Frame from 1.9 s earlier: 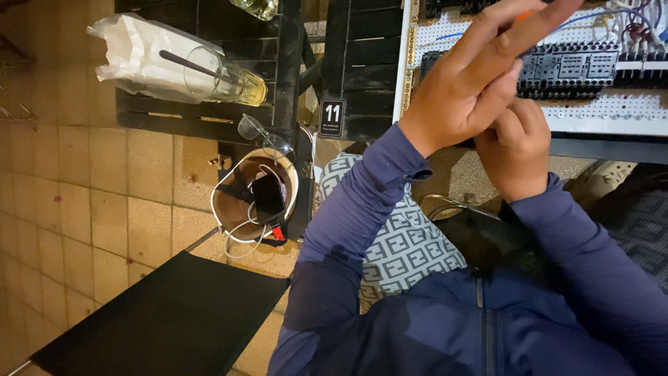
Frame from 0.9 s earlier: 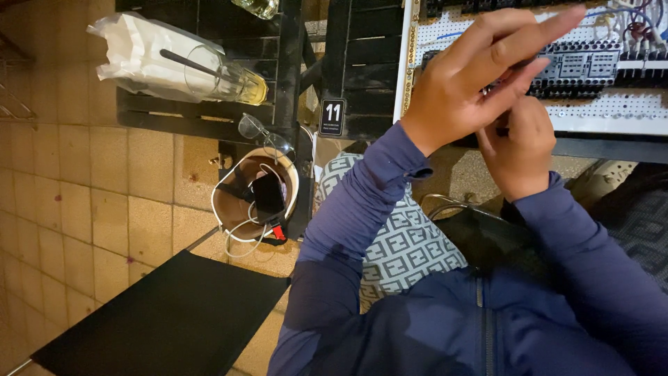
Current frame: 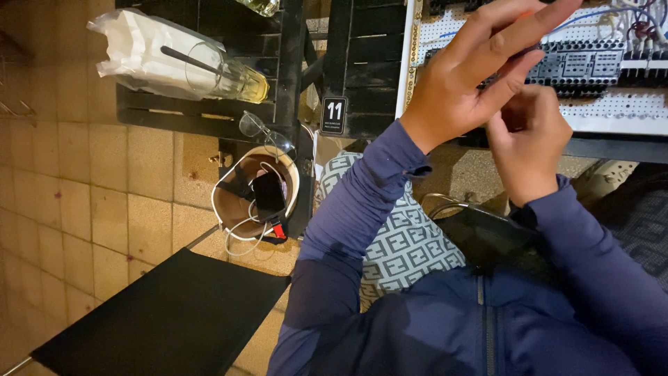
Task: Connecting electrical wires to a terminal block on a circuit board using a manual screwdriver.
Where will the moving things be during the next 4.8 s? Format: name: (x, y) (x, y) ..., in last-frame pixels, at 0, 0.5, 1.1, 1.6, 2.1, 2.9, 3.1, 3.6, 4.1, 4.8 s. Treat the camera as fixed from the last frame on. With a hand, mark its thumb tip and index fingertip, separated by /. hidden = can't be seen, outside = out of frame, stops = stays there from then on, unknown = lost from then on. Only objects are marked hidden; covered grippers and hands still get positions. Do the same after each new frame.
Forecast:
orange and blue screwdriver: (519, 56) (524, 59) (522, 53) (521, 56) (518, 59) (524, 58) (521, 60) (526, 34) (517, 54) (531, 57)
left hand: (529, 61)/(547, 26) (530, 67)/(549, 32) (539, 64)/(547, 27) (534, 68)/(551, 31) (531, 64)/(552, 28) (537, 70)/(548, 34) (533, 71)/(548, 33) (513, 53)/(534, 13) (537, 58)/(552, 20) (531, 64)/(566, 20)
right hand: (492, 101)/(508, 98) (494, 97)/(504, 120) (503, 105)/(528, 109) (502, 85)/(528, 108) (501, 83)/(527, 104) (506, 77)/(528, 101) (509, 71)/(529, 99) (497, 90)/(525, 98) stops

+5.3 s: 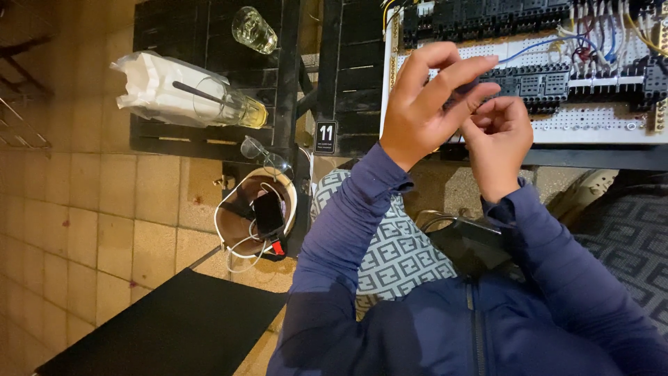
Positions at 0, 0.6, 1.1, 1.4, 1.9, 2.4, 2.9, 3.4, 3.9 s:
orange and blue screwdriver: (463, 89) (468, 84) (459, 80) (461, 67) (461, 68) (460, 70) (448, 111) (422, 134) (415, 152)
short yellow wire: hidden hidden hidden hidden outside outside (498, 108) (468, 139) (458, 146)
left hand: (484, 87)/(488, 59) (480, 84)/(494, 53) (480, 90)/(481, 53) (487, 91)/(494, 56) (496, 85)/(506, 50) (486, 81)/(482, 38) (479, 94)/(492, 91) (452, 117)/(452, 107) (435, 130)/(434, 130)
right hand: (466, 113)/(488, 120) (464, 112)/(485, 115) outside unknown

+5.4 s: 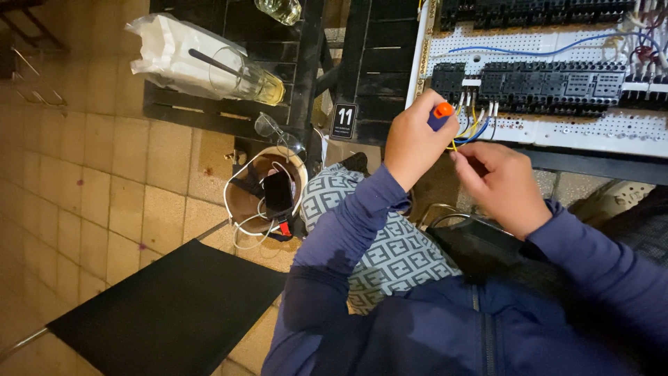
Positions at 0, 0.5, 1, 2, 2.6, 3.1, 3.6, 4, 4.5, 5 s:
orange and blue screwdriver: (440, 117) (464, 132) (379, 71) (420, 58) (436, 72) (451, 71) (450, 67) (448, 79) (442, 80) (450, 64)
short yellow wire: (455, 149) (483, 135) (445, 128) (438, 125) hidden hidden hidden hidden hidden hidden
left hand: (453, 118)/(445, 111) (481, 135)/(475, 129) (389, 68)/(374, 38) (439, 65)/(434, 29) (473, 76)/(477, 60) (469, 80)/(467, 38) (459, 78)/(462, 41) (474, 78)/(461, 51) (472, 78)/(465, 48) (458, 75)/(460, 44)
right hand: (455, 157)/(454, 155) (492, 124)/(480, 127) (460, 120)/(456, 109) (452, 114)/(457, 125) (447, 110)/(457, 130) (447, 115)/(457, 127) (446, 112)/(456, 128) stops

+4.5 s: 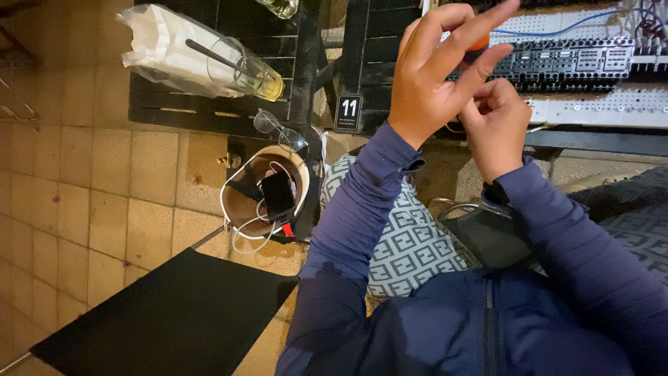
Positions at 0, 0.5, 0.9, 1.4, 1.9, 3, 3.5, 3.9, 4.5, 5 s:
orange and blue screwdriver: (473, 50) (480, 33) (477, 32) (478, 36) (489, 52) (518, 34) (527, 39) (528, 34) (529, 34) (539, 39)
short yellow wire: hidden hidden (459, 108) (483, 128) (491, 109) (477, 133) (476, 132) (474, 133) (477, 132) (480, 131)
left hand: (502, 47)/(503, 10) (486, 47)/(494, 9) (488, 44)/(497, 5) (489, 52)/(485, 4) (503, 66)/(499, 20) (521, 58)/outside (533, 55)/(553, 5) (533, 54)/(543, 8) (545, 44)/(555, 6) (543, 52)/(556, 14)
right hand: (467, 93)/(473, 105) (464, 89)/(473, 105) (467, 94)/(471, 101) (492, 168)/(493, 163) (566, 119)/(567, 119) (502, 107)/(506, 121) (490, 95)/(512, 122) (492, 96)/(505, 118) (497, 99)/(511, 121) (497, 94)/(517, 121)

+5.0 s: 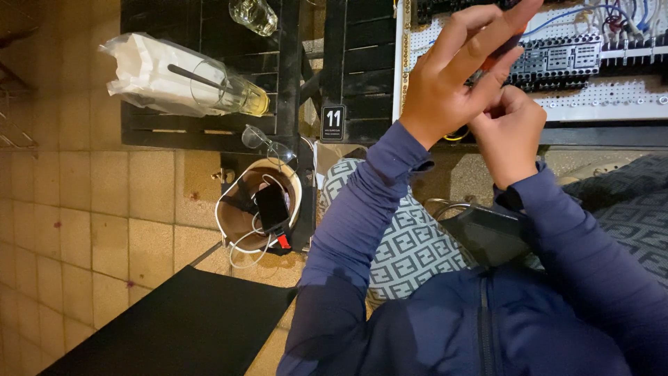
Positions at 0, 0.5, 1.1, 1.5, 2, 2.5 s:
orange and blue screwdriver: (501, 47) (498, 50) (488, 46) (475, 37) (493, 44) (493, 44)
short yellow wire: (455, 137) (453, 137) (450, 138) (451, 136) (460, 136) (466, 128)
left hand: (508, 57)/(511, 24) (518, 53)/(518, 24) (504, 55)/(503, 24) (485, 49)/(482, 17) (491, 57)/(508, 18) (485, 52)/(501, 7)
right hand: (472, 98)/(493, 124) (472, 101)/(487, 121) (471, 97)/(486, 116) (469, 98)/(482, 116) (473, 96)/(484, 109) (476, 87)/(491, 103)

